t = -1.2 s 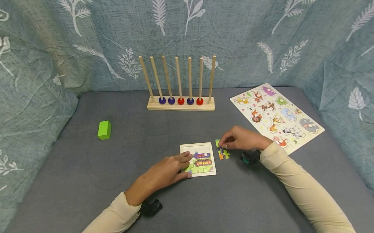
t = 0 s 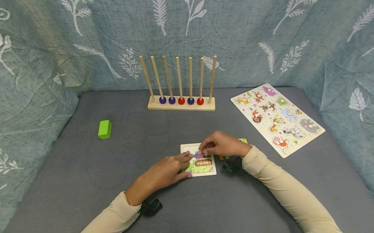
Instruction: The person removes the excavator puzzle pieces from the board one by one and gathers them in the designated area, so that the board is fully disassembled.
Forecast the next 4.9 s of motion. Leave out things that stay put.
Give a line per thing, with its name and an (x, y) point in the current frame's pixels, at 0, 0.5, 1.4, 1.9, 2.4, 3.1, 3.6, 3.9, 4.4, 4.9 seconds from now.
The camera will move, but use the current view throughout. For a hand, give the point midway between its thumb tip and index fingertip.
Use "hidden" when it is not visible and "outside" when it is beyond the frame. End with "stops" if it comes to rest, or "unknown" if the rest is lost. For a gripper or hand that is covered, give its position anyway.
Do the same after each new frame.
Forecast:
purple and red center jigsaw piece: (199, 159) (199, 159) (198, 159) (198, 158) (198, 159) (200, 158) (200, 158) (204, 157) (217, 153) (229, 151)
right hand: (194, 150) (191, 150) (190, 151) (189, 152) (190, 151) (192, 152) (192, 151) (195, 150) (207, 146) (219, 144)

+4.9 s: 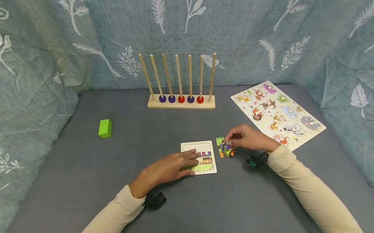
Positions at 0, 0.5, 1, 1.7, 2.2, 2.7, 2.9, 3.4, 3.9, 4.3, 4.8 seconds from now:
purple and red center jigsaw piece: (229, 150) (233, 152) (235, 151) (236, 151) stops
right hand: (219, 142) (222, 144) (224, 144) (226, 143) (226, 143) (219, 142) (214, 143) (206, 146) (201, 149) stops

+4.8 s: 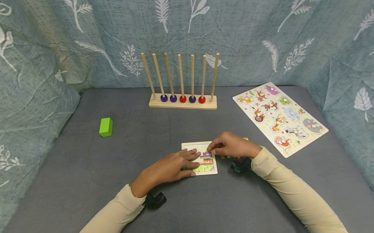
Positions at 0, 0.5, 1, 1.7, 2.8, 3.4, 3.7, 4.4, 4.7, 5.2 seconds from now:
purple and red striped jigsaw piece: (207, 158) (208, 157) (208, 157) (208, 157) (208, 159) (223, 154) (230, 152) (241, 151) (246, 151) (247, 150)
left hand: (191, 168) (191, 168) (194, 169) (195, 168) (194, 169) (194, 169) (194, 169) (183, 164) stops
right hand: (202, 151) (201, 150) (200, 150) (200, 150) (200, 154) (213, 149) (221, 148) (233, 146) (237, 146) (239, 146)

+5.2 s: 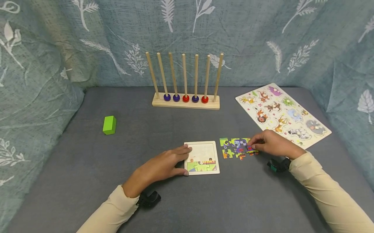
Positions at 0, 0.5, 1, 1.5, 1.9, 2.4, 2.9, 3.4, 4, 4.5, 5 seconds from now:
right hand: (241, 146) (240, 146) (240, 144) (230, 143) (216, 144) (203, 149) (195, 158) (188, 158) stops

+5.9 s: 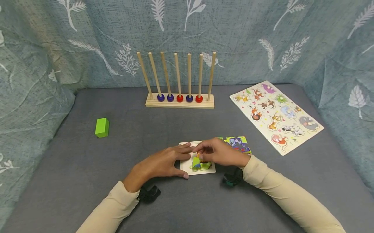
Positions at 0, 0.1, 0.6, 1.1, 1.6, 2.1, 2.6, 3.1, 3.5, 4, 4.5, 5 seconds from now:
green and blue corner jigsaw piece: (196, 163) (198, 162) (212, 162) (223, 163) (226, 167) stops
right hand: (189, 154) (192, 154) (202, 154) (213, 157) (216, 161) (217, 160) (216, 155) (207, 157) (199, 158) (194, 160) stops

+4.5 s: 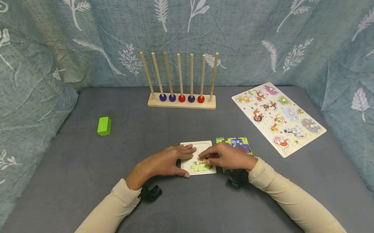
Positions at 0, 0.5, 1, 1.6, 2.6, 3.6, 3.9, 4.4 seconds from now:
lime green edge jigsaw piece: (199, 167) (198, 167) (199, 166) (199, 168) (209, 164) (227, 161) (229, 163) (235, 163)
right hand: (195, 159) (194, 159) (192, 161) (191, 162) (202, 157) (218, 155) (221, 157) (225, 158)

